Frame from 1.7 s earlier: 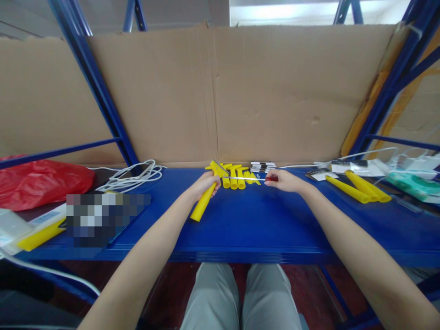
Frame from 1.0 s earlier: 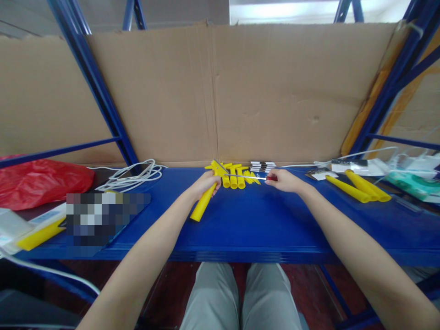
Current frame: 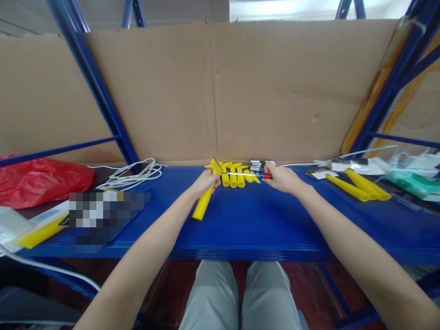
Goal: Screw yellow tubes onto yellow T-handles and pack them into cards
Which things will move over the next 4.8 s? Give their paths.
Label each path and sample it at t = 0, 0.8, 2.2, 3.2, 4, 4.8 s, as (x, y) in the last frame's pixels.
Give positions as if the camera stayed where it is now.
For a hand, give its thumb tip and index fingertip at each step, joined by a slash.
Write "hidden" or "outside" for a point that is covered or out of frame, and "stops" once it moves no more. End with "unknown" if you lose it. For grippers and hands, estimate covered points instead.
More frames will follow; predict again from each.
right hand: (265, 177)/(265, 172) (261, 179)/(264, 178) (263, 176)/(266, 180) (261, 184)/(264, 179) (261, 182)/(265, 178) (262, 181)/(268, 186)

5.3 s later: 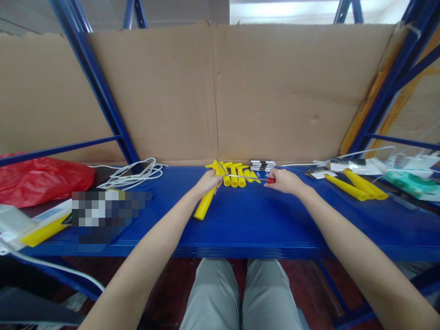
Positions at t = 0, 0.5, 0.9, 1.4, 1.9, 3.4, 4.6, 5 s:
yellow T-handle scraper with tube: (208, 194) (209, 194) (209, 194) (208, 194) (209, 194) (221, 202) stops
red-handled screwdriver: (258, 179) (258, 179) (259, 180) (259, 180) (258, 188) (260, 181) stops
left hand: (220, 182)/(220, 182) (219, 182)/(219, 182) (219, 182)/(219, 182) (219, 182)/(219, 182) (219, 182)/(219, 182) (237, 191)/(235, 195) stops
right hand: (266, 184)/(270, 181) (265, 184)/(270, 182) (264, 185)/(267, 185) (266, 184)/(269, 183) (266, 190)/(267, 190) (247, 185)/(246, 187) (275, 174)/(273, 178) (273, 172)/(272, 175)

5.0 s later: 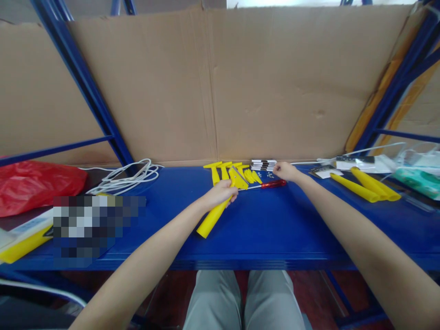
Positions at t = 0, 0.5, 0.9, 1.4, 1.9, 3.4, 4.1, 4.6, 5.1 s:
yellow T-handle scraper with tube: (219, 207) (249, 185) (252, 181) (212, 178) (218, 191) (219, 194) (219, 194) (218, 194) (212, 191)
left hand: (236, 193)/(235, 196) (259, 171)/(261, 173) (260, 166)/(264, 168) (228, 162)/(229, 161) (232, 184)/(236, 173) (236, 191)/(242, 181) (236, 191)/(242, 181) (237, 189)/(240, 180) (230, 188)/(233, 173)
right hand: (275, 171)/(274, 174) (277, 173)/(274, 176) (279, 174)/(276, 176) (268, 177)/(265, 183) (266, 176)/(264, 181) (259, 172)/(256, 175) (266, 170)/(260, 174) (264, 172)/(262, 175) unknown

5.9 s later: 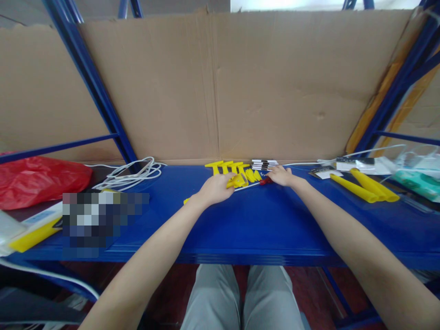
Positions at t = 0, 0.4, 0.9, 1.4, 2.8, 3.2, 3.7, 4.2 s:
yellow T-handle scraper with tube: (216, 190) (217, 190) (211, 188) (212, 188) (208, 186) stops
red-handled screwdriver: (255, 183) (255, 183) (255, 183) (255, 183) (260, 170) (260, 169) (257, 170) (257, 173)
left hand: (231, 187)/(236, 174) (231, 187)/(237, 175) (227, 184)/(233, 174) (229, 185)/(234, 173) (220, 172)/(219, 164) (222, 173)/(221, 165) (219, 172)/(218, 163) (216, 173)/(216, 165)
right hand: (269, 173)/(264, 178) (267, 174)/(263, 176) (274, 170)/(267, 175) (270, 173)/(264, 177) (270, 176)/(272, 171) (271, 175)/(273, 171) (266, 175)/(271, 174) (261, 176)/(263, 177)

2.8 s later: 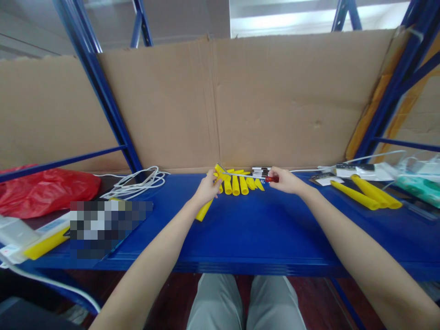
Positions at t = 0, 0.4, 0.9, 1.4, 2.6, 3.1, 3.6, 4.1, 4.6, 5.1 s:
red-handled screwdriver: (260, 178) (260, 177) (257, 178) (258, 180) (259, 186) stops
right hand: (270, 183)/(272, 179) (272, 182)/(273, 178) (266, 183)/(272, 181) (262, 183)/(264, 184) (263, 190)/(268, 193) (261, 191)/(269, 194) (261, 193)/(270, 196) (260, 194)/(267, 196) (261, 194)/(269, 194) (262, 192)/(268, 192)

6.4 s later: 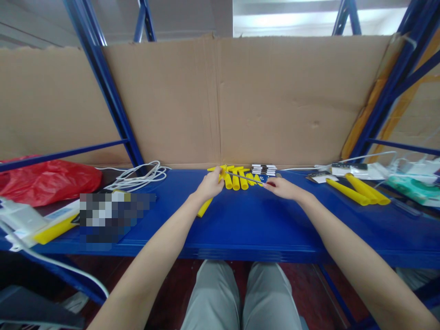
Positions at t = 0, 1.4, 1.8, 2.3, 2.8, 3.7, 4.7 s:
yellow T-handle scraper with tube: (211, 192) (212, 193) (212, 193) (220, 195) (226, 197) (217, 195) (217, 195)
red-handled screwdriver: (258, 182) (259, 192) (259, 191) (263, 191) stops
left hand: (221, 180)/(223, 173) (222, 179)/(224, 173) (222, 179)/(224, 173) (231, 183)/(236, 175) (239, 188)/(244, 183) (230, 180)/(233, 172) (230, 180)/(233, 172)
right hand: (262, 185)/(267, 189) (264, 191)/(265, 193) (263, 191)/(264, 193) (254, 184)/(252, 183) (247, 183)/(246, 187) (269, 171)/(268, 174) (275, 178)/(274, 181)

